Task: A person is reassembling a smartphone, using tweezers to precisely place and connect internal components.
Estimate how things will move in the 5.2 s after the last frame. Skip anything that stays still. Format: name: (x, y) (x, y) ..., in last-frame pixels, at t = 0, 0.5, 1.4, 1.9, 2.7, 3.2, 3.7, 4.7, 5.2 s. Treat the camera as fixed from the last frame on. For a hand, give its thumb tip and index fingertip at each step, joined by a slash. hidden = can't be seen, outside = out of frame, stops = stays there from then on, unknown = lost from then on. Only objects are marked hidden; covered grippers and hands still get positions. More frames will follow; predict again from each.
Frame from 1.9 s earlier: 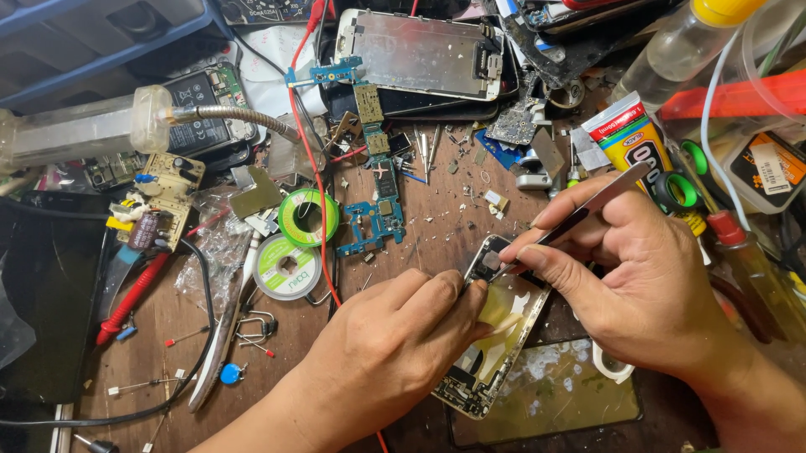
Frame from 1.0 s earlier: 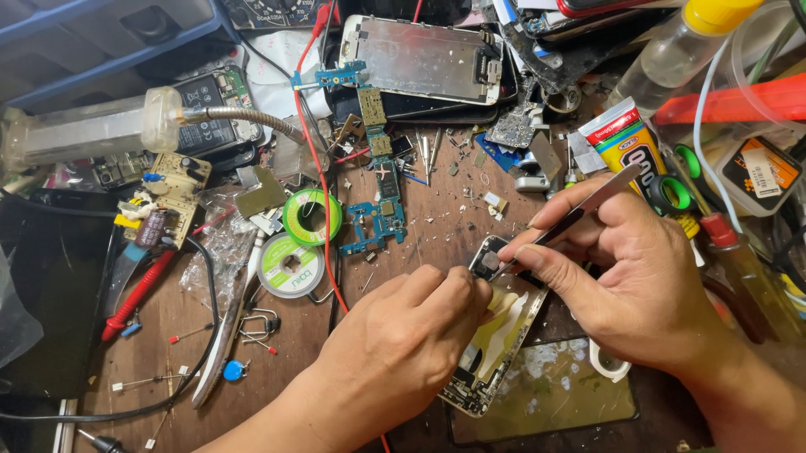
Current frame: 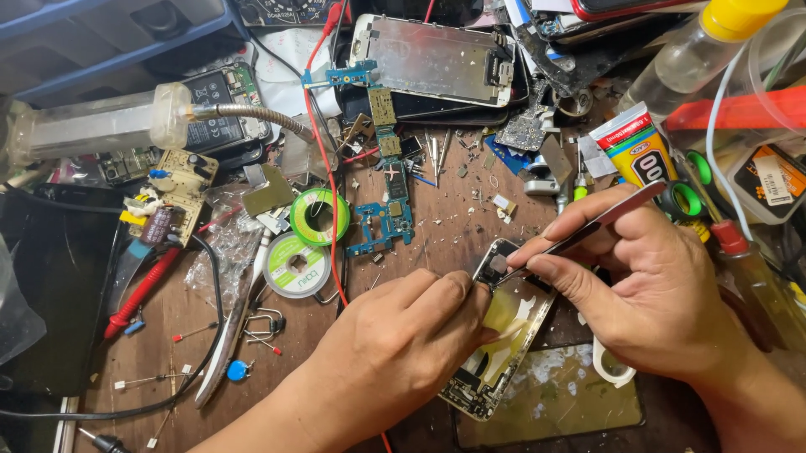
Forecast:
left hand: (496, 320)/(484, 296) (495, 322)/(480, 299) (497, 322)/(481, 303) (498, 322)/(484, 296) (485, 308)/(477, 307) (492, 305)/(478, 306) (490, 306)/(475, 310) (489, 314)/(481, 292) (494, 332)/(483, 313)

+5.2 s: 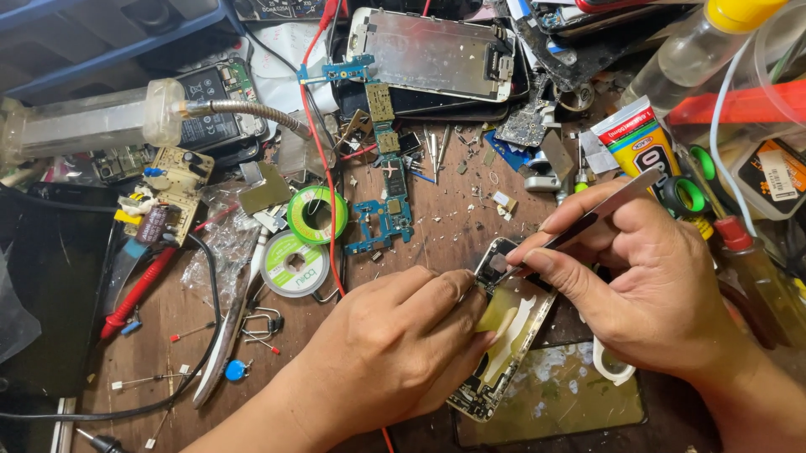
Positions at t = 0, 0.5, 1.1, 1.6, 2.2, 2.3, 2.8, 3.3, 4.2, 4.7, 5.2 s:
left hand: (495, 328)/(484, 310) (496, 325)/(482, 306) (498, 326)/(481, 305) (495, 313)/(480, 300) (487, 303)/(478, 299) (484, 306)/(484, 294) (478, 306)/(482, 298) (484, 310)/(480, 295) stops

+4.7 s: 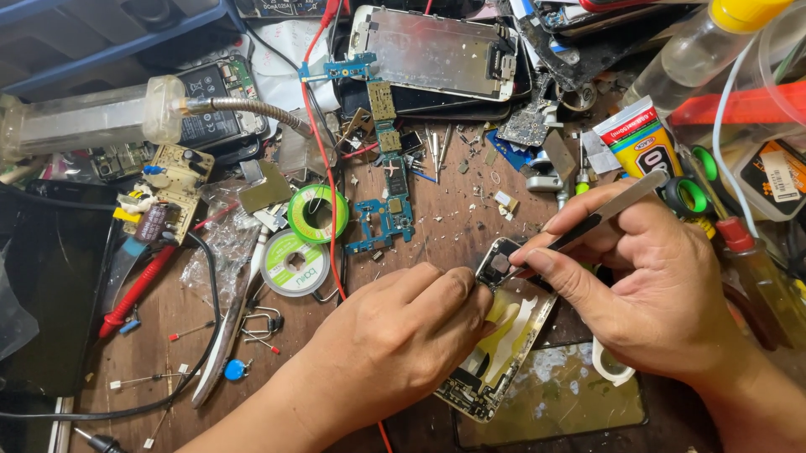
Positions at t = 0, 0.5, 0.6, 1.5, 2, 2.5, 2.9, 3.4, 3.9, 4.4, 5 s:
metal tweezers: (582, 226) (581, 226) (580, 226) (577, 225) (578, 224) (582, 222) (601, 223) (596, 229) (587, 230) stops
left hand: (488, 309)/(483, 294) (483, 306)/(485, 291) (483, 308)/(486, 288) (475, 312)/(491, 285) (484, 306)/(487, 288) (487, 303)/(487, 297) (482, 310)/(481, 297) (478, 324)/(461, 316) (482, 324)/(456, 322) (482, 321)/(455, 322) (481, 317)/(454, 325)
right hand: (528, 258)/(555, 229) (531, 258)/(554, 227) (530, 258)/(553, 228) (527, 254)/(550, 226) (530, 254)/(551, 226) (529, 256)/(556, 224) (549, 248)/(571, 220) (544, 263)/(550, 239) (540, 261)/(549, 239) stops

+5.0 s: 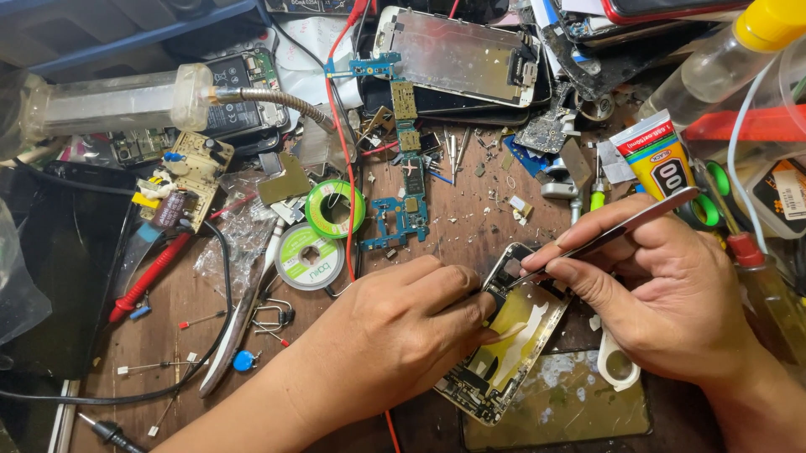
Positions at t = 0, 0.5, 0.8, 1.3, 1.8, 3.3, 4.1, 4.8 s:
metal tweezers: (603, 237) (604, 237) (607, 233) (628, 236) (646, 251) (615, 212) (603, 234) (598, 230)
left hand: (496, 321)/(468, 328) (498, 322)/(474, 324) (498, 322)/(475, 321) (507, 324)/(480, 318) (515, 347)/(455, 314) (501, 340)/(449, 310) (516, 333)/(464, 325) (519, 342)/(498, 296)
right hand: (550, 265)/(562, 244) (551, 265)/(565, 243) (549, 257)/(569, 238) (565, 265)/(572, 240) (578, 287)/(581, 258) (577, 231)/(613, 187) (552, 262)/(588, 215) (554, 257)/(581, 210)

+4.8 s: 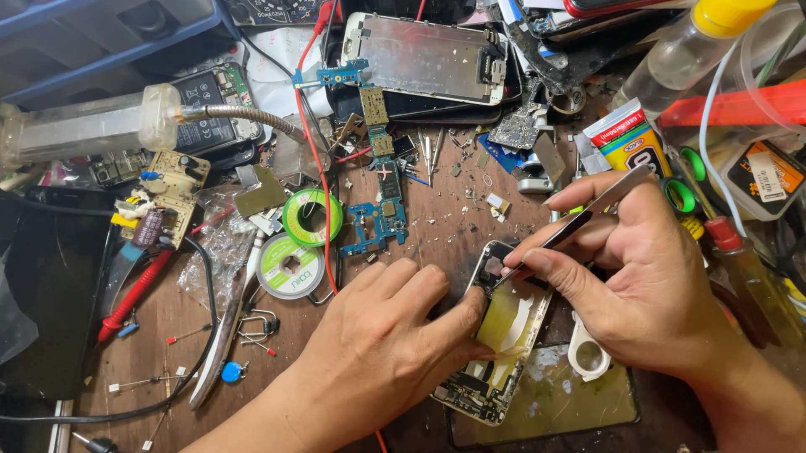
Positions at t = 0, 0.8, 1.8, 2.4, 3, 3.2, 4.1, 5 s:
metal tweezers: (573, 225) (567, 225) (569, 225) (602, 218) (596, 220) (595, 220) (570, 232) (569, 234)
left hand: (498, 342)/(475, 297) (473, 313)/(489, 290) (453, 310)/(492, 286) (475, 310)/(481, 293) (455, 309)/(486, 293) (468, 309)/(480, 298) (474, 315)/(475, 299) (478, 315)/(474, 303)
right hand: (531, 255)/(557, 206) (526, 255)/(550, 207) (529, 256)/(551, 206) (556, 245)/(595, 194) (550, 246)/(588, 199) (547, 247)/(586, 200) (530, 266)/(552, 219) (530, 265)/(551, 228)

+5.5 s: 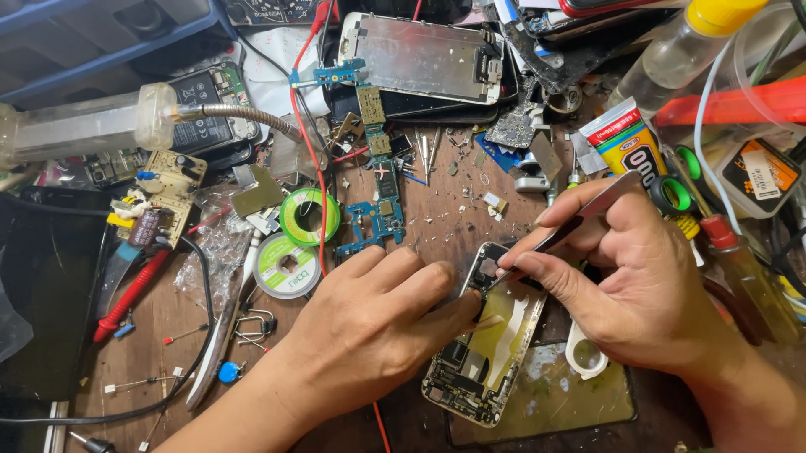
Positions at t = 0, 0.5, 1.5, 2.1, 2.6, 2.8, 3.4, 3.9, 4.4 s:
left hand: (481, 312)/(475, 299) (476, 315)/(472, 294) (453, 306)/(479, 289) (474, 312)/(479, 291) (471, 315)/(468, 298) (473, 316)/(466, 300) (470, 315)/(464, 300) (470, 315)/(467, 295) (456, 298)/(474, 292)

